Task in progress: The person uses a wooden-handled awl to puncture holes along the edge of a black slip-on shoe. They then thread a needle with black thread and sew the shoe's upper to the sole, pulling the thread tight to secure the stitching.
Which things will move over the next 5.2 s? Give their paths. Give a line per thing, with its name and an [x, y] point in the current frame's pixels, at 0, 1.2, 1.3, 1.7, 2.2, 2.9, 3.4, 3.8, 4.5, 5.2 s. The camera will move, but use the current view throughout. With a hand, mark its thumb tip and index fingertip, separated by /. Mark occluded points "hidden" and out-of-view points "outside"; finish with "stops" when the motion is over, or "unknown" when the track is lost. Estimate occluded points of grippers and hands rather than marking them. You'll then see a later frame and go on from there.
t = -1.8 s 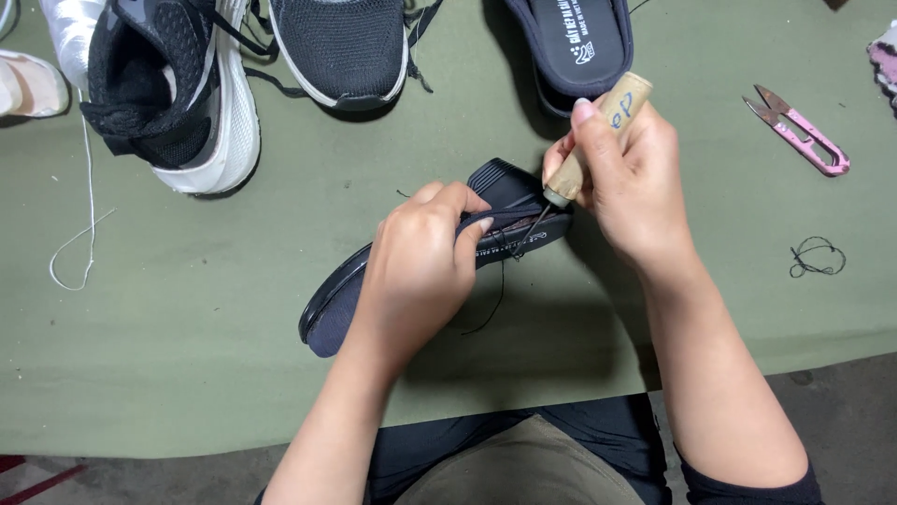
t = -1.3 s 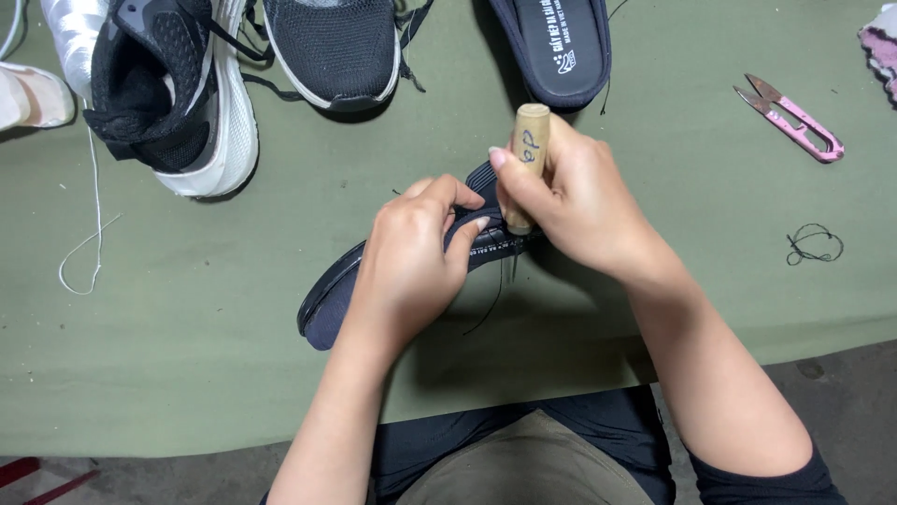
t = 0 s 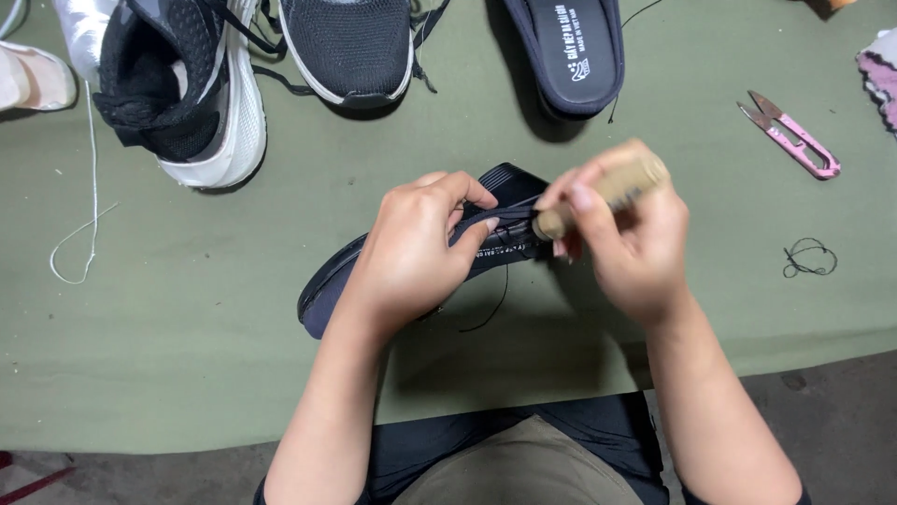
wooden-handled awl: [582, 205] [569, 319] [569, 317] [579, 310] [597, 312] [619, 260] [614, 265] [603, 229] [616, 316] [626, 284]
left hand: [481, 225]/[493, 208] [483, 213]/[484, 207] [483, 213]/[487, 207] [485, 217]/[487, 209] [485, 218]/[487, 211] [485, 221]/[486, 215] [507, 227]/[496, 207] [469, 195]/[488, 179] [478, 202]/[480, 213] [488, 200]/[489, 206]
right hand: [578, 184]/[572, 196] [565, 369]/[582, 346] [566, 363]/[579, 342] [586, 352]/[595, 334] [606, 352]/[616, 334] [644, 284]/[643, 260] [638, 260]/[622, 256] [618, 200]/[605, 217] [622, 327]/[623, 303] [652, 278]/[640, 271]

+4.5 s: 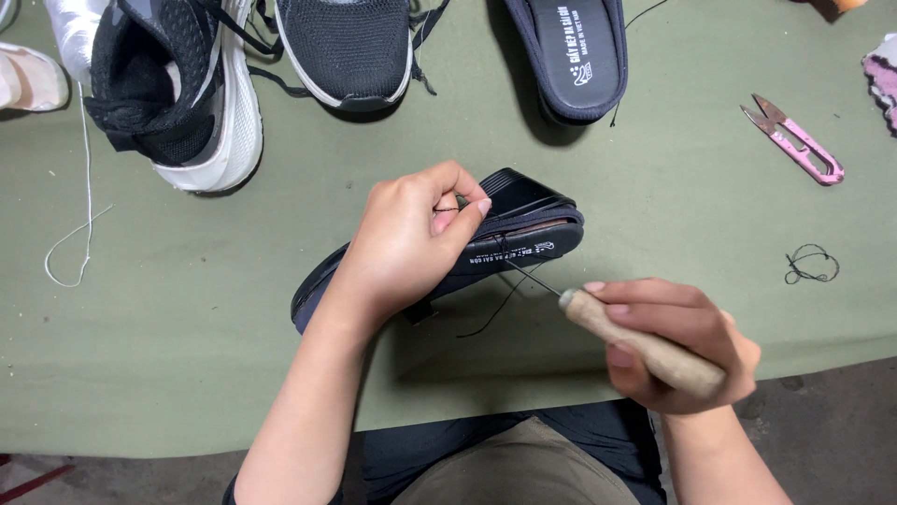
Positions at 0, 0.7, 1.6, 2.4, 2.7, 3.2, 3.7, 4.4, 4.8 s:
black slip-on shoe: [474, 252] [473, 250] [485, 262] [483, 270] [477, 273] [439, 245] [433, 261] [457, 236] [428, 267]
wooden-handled awl: [614, 328] [624, 294] [693, 312] [692, 304] [745, 318] [645, 248] [620, 225] stops
black sewing thread: [502, 303] [499, 300] [489, 309] [494, 308] [494, 308] [501, 289] [445, 217] [388, 199] [380, 202]
left hand: [475, 208]/[477, 219] [484, 207]/[486, 213] [489, 227]/[495, 223] [491, 223]/[494, 221] [496, 237]/[478, 235] [430, 195]/[420, 203] [415, 225]/[412, 225] [441, 246]/[441, 252] [399, 224]/[404, 230]
right hand: [619, 339]/[621, 314] [651, 290]/[638, 280] [743, 300]/[718, 294] [744, 300]/[717, 291] [815, 323]/[776, 303] [633, 254]/[626, 231] [469, 225]/[484, 229] [448, 311]/[454, 311] [442, 198]/[442, 195]

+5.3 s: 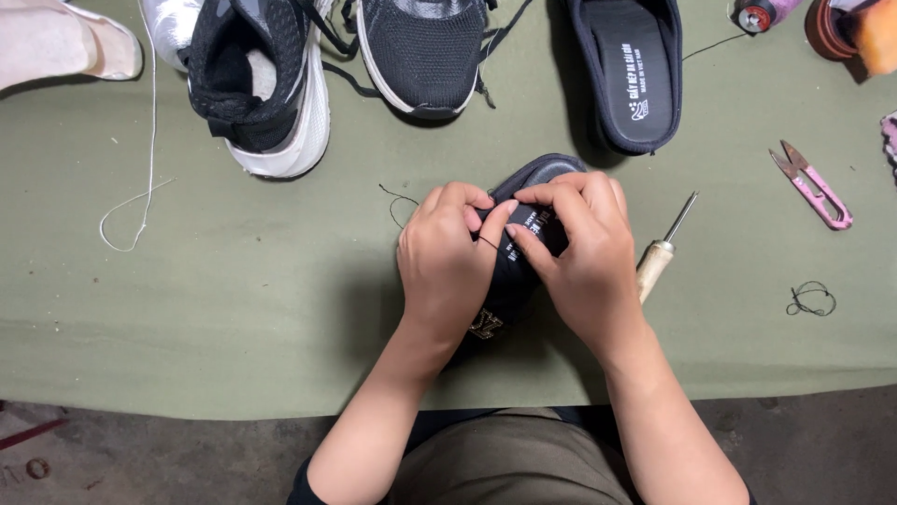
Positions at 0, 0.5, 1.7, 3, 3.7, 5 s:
black slip-on shoe: [507, 275] [492, 273] stops
black sewing thread: [488, 241] [458, 236] [466, 230] [466, 238] [462, 260] [461, 242]
left hand: [504, 207]/[486, 211] [493, 206]/[501, 205] [500, 211]/[505, 205] [488, 204]/[494, 200] [491, 226]/[493, 201] [500, 214]/[499, 211]
right hand: [513, 223]/[523, 200] [523, 225]/[522, 199] [524, 201]/[523, 204] [518, 212]/[519, 207] [522, 220]/[519, 218] [506, 218]/[506, 205]

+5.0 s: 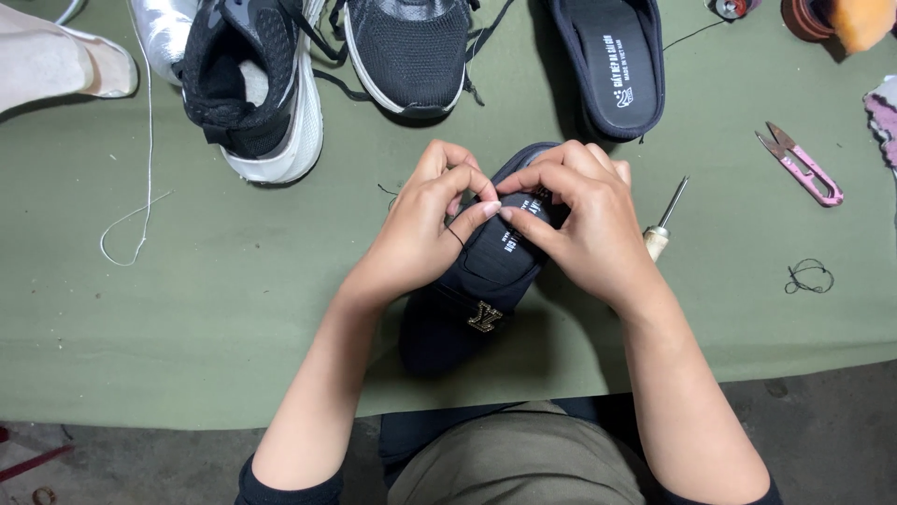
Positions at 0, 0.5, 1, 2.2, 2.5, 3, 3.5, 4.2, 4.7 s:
black slip-on shoe: [484, 267] [484, 270] [514, 277] stops
black sewing thread: [457, 236] [458, 229] [461, 228] [481, 178] [466, 177] [462, 144] [461, 146] [465, 138] [464, 137]
left hand: [493, 206]/[492, 203] [494, 206]/[495, 204] [489, 214]/[487, 219] [455, 168]/[421, 70] [488, 216]/[486, 207] [490, 214]/[491, 213] [483, 204]/[481, 209] [495, 203]/[493, 210] [498, 202]/[493, 208]
right hand: [500, 209]/[499, 196] [496, 216]/[505, 203] [494, 230]/[505, 226] [512, 205]/[521, 209] [513, 202]/[516, 203] [504, 204]/[507, 202] [511, 187]/[493, 152] [514, 218]/[514, 204] [513, 215]/[515, 211]

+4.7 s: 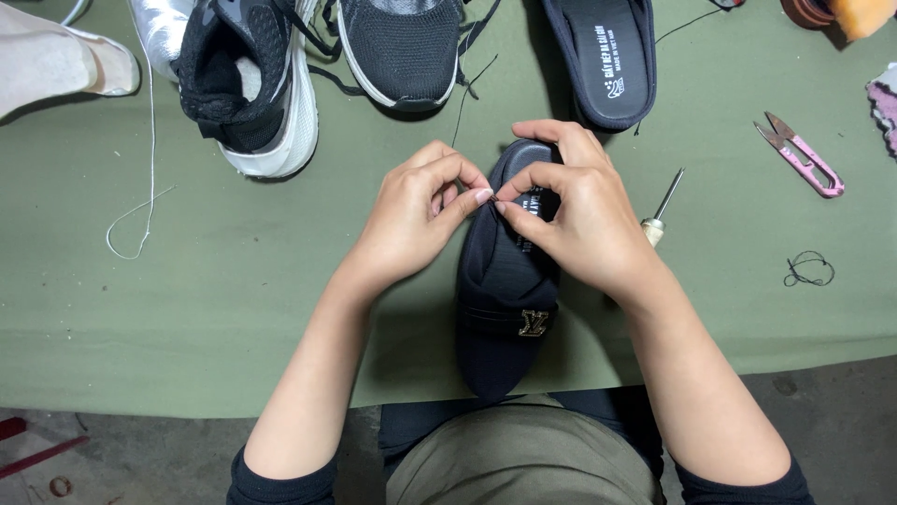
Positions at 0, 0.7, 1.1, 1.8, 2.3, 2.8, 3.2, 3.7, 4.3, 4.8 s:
black slip-on shoe: [507, 267] [508, 268] [508, 270] [505, 272] [508, 271] [517, 272] [510, 279] [512, 284] stops
wooden-handled awl: [652, 230] [652, 230] [652, 230] [652, 230] [652, 230] [651, 244] [714, 290] [651, 283] [628, 286] [624, 284]
black sewing thread: [455, 129] [456, 129] [460, 120] [456, 126] [456, 126] [458, 172] [458, 172] [524, 171] stops
left hand: [487, 192]/[483, 199] [491, 203]/[486, 204] [488, 199]/[478, 197] [494, 210]/[493, 207] [505, 214]/[491, 209] [486, 277]/[478, 261] [510, 250]/[512, 232] [519, 225]/[520, 227] stops
right hand: [502, 206]/[504, 201] [509, 207]/[512, 210] [520, 215]/[517, 213] [516, 214]/[514, 209] [520, 212]/[516, 210] [645, 264]/[686, 226] [700, 300]/[714, 271] [628, 284]/[631, 261] [606, 288]/[607, 270] [602, 286]/[606, 267]

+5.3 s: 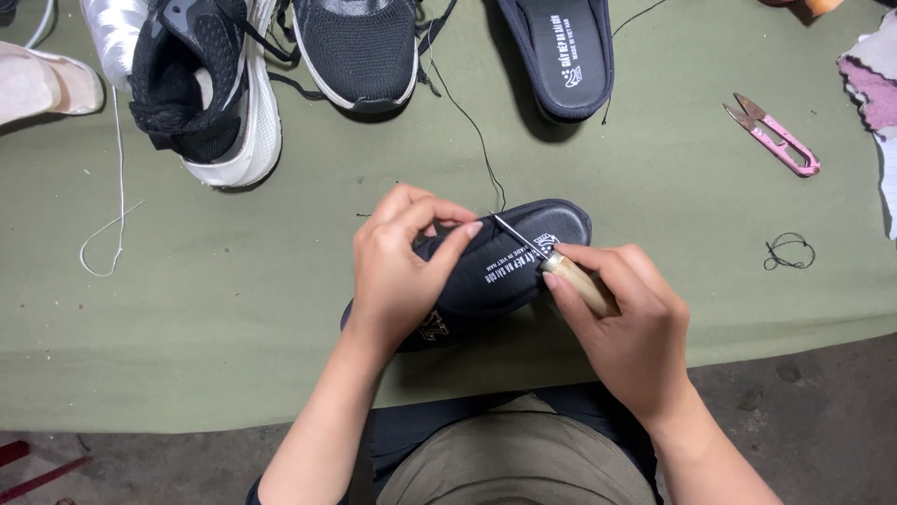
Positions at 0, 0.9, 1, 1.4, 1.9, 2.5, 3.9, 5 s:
wooden-handled awl: [563, 269] [540, 260] [548, 246] [604, 213] [584, 233] [558, 274] [568, 241] hidden
black sewing thread: [488, 163] [482, 170] [483, 168] [483, 168] [478, 170] [480, 155] [473, 177] [498, 213]
left hand: [471, 225]/[472, 223] [484, 230]/[486, 231] [488, 231]/[487, 236] [480, 225]/[484, 226] [481, 229]/[486, 230] [516, 211]/[505, 233] [508, 232]/[496, 242] [471, 213]/[471, 216]
right hand: [557, 273]/[561, 256] [559, 261]/[605, 275] [556, 248]/[592, 240] [605, 230]/[608, 212] [580, 252]/[575, 232] [568, 257]/[563, 275] [578, 235]/[599, 248] unknown

